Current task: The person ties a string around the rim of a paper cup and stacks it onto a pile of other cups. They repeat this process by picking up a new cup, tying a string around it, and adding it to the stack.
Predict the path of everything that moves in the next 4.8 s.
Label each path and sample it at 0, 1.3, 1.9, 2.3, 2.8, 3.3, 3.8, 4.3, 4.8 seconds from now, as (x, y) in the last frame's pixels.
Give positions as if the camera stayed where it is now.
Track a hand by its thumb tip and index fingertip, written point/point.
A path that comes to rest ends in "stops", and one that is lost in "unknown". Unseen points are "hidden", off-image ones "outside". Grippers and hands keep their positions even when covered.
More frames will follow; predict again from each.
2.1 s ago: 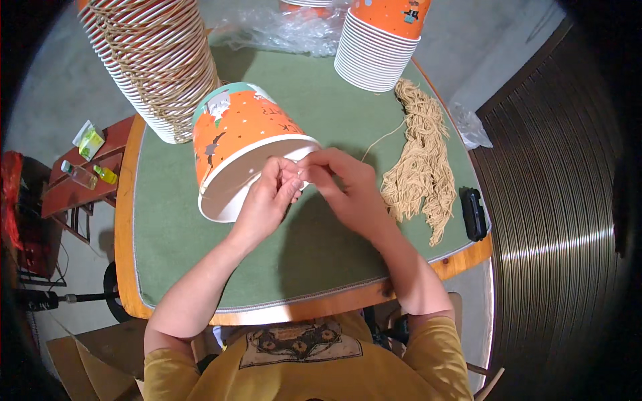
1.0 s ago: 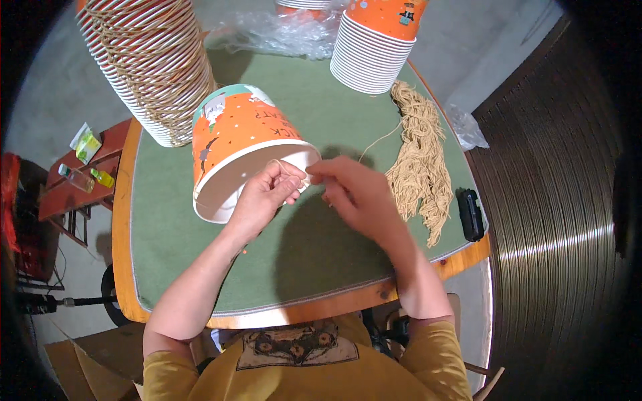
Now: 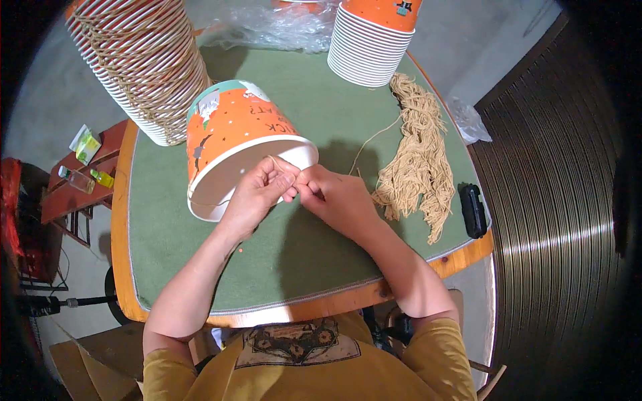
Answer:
orange Halloween paper cup: (247, 147) (246, 146) (247, 146) (248, 145) (253, 141) (250, 142) (251, 141) (248, 140) (255, 133)
piece of tan twine: (271, 158) (255, 158) (263, 158) (261, 161) (257, 163) (259, 161) (262, 164) (258, 157) (254, 155)
left hand: (292, 174)/(295, 176) (292, 175)/(288, 163) (297, 178)/(294, 169) (294, 179)/(292, 165) (292, 175)/(286, 169) (295, 175)/(285, 172) (297, 177)/(292, 176) (288, 169)/(280, 174) (277, 172)/(268, 173)
right hand: (303, 189)/(307, 183) (303, 182)/(309, 173) (305, 178)/(310, 172) (311, 178)/(311, 170) (306, 177)/(310, 171) (305, 178)/(308, 169) (309, 174)/(317, 172) (312, 184)/(319, 180) (298, 206)/(296, 199)

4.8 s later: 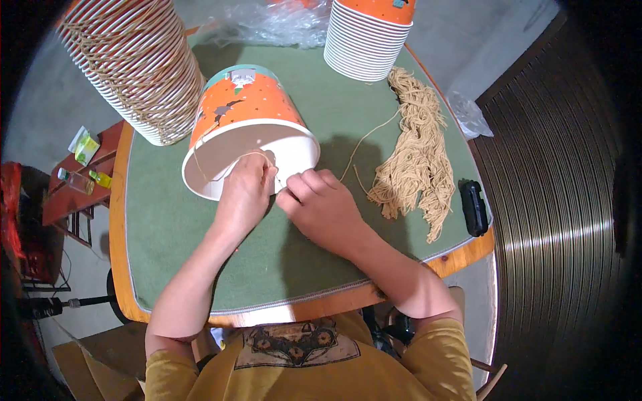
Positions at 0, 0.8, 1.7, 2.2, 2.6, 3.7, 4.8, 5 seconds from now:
piece of tan twine: (248, 153) (258, 152) (241, 169) (235, 170) (252, 161) (257, 154) (257, 154) (264, 156)
left hand: (272, 170)/(263, 172) (280, 169)/(271, 171) (280, 187)/(276, 182) (276, 185)/(270, 180) (283, 191)/(279, 187) (274, 183)/(270, 170) (262, 185)/(263, 180) (262, 184)/(263, 180)
right hand: (294, 205)/(291, 198) (293, 202)/(290, 195) (287, 187)/(289, 176) (284, 188)/(281, 170) (288, 190)/(291, 175) (283, 183)/(288, 180) (281, 182)/(284, 179) (282, 181)/(284, 182)

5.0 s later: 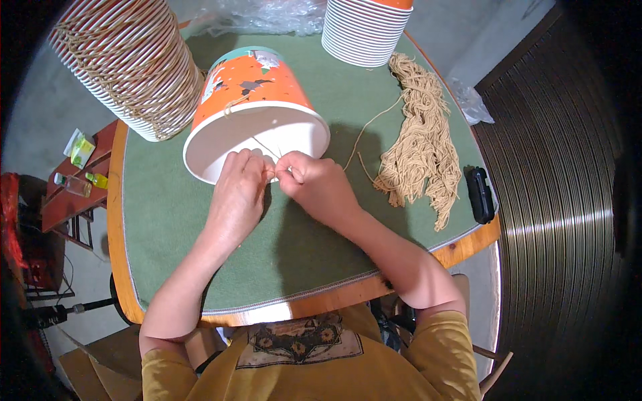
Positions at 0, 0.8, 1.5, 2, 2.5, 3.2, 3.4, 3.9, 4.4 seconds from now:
orange Halloween paper cup: (255, 111) (259, 107) (259, 107) (259, 105) (240, 109) (233, 109) stops
piece of tan twine: (264, 146) (270, 142) (271, 144) (270, 143) (250, 144) (245, 143) (246, 141) (249, 138) (247, 145)
left hand: (264, 175)/(264, 171) (264, 178)/(264, 169) (269, 176)/(266, 171) (266, 176)/(263, 169) (256, 178)/(251, 178) (262, 181)/(255, 175) (261, 177)/(253, 174) stops
right hand: (284, 171)/(286, 172) (282, 167)/(281, 171) (282, 168)/(283, 170) (281, 167)/(282, 169) (276, 175)/(275, 171) (273, 169)/(274, 170) (274, 169)/(274, 164) (280, 165)/(283, 163) (279, 175)/(283, 173)

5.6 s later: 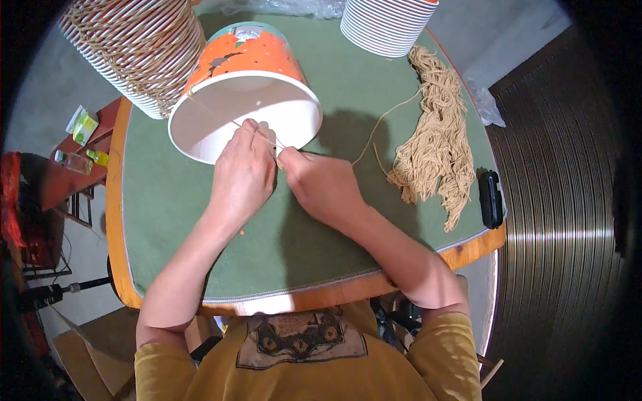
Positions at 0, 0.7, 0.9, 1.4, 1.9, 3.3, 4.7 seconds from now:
orange Halloween paper cup: (246, 88) (244, 71) (232, 81) (225, 80) (226, 79) (292, 54) (289, 26)
piece of tan twine: (256, 132) (283, 137) (287, 122) (271, 98) (315, 79) (242, 96) hidden
left hand: (265, 157)/(264, 138) (252, 151)/(257, 123) (245, 144)/(249, 111) (265, 149)/(256, 119) (263, 136)/(251, 135) (229, 37)/(238, 36) (264, 73)/(249, 52)
right hand: (292, 167)/(294, 165) (301, 147)/(300, 143) (301, 139)/(301, 131) (278, 138)/(291, 131) (310, 125)/(318, 115) (346, 59)/(346, 61) (331, 4)/(338, 33)

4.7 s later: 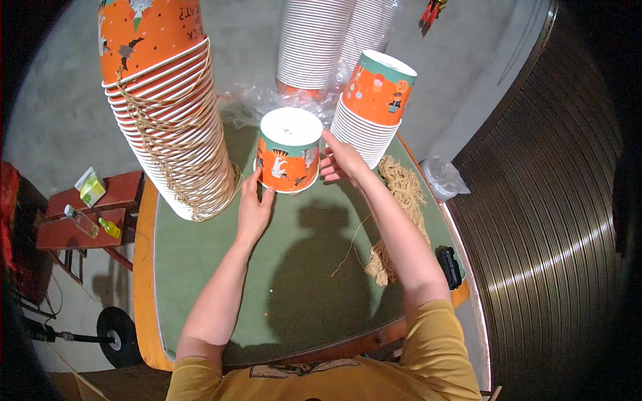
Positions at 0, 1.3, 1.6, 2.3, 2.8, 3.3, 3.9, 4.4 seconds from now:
orange Halloween paper cup: (289, 150) (330, 136) (338, 87) hidden outside outside outside (154, 12)
piece of tan twine: hidden hidden hidden outside (178, 4) (155, 20) (162, 41) (164, 57)
left hand: (270, 190)/(257, 170) (267, 159)/(275, 151) (240, 115)/(253, 104) unknown
right hand: (321, 134)/(325, 155) (390, 167)/(347, 152) (367, 143)/(305, 126) outside outside outside (178, 36)/(195, 17) (178, 53)/(200, 25)

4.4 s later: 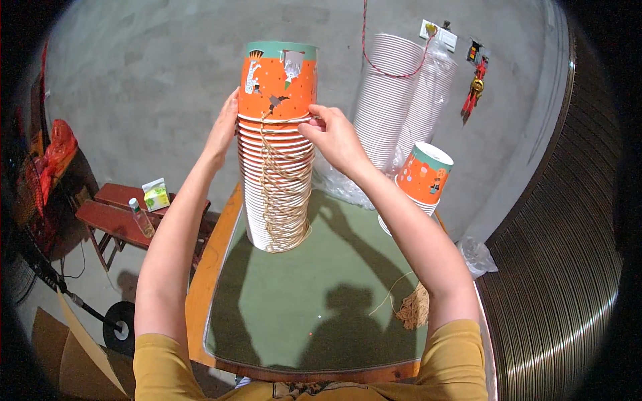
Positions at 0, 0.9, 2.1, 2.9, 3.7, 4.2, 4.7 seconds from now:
piece of tan twine: (283, 121) (272, 140) stops
orange Halloween paper cup: (424, 173) (423, 174) (462, 135) (362, 239) (361, 243) stops
left hand: (234, 97)/(240, 91) (277, 246)/(286, 250) (375, 259)/(374, 250) (335, 264)/(334, 258) stops
right hand: (301, 125)/(313, 107) (425, 171)/(434, 154) (484, 142)/(487, 138) (375, 271)/(376, 268) (371, 275)/(378, 275) (371, 277)/(378, 272) (367, 284)/(374, 276)

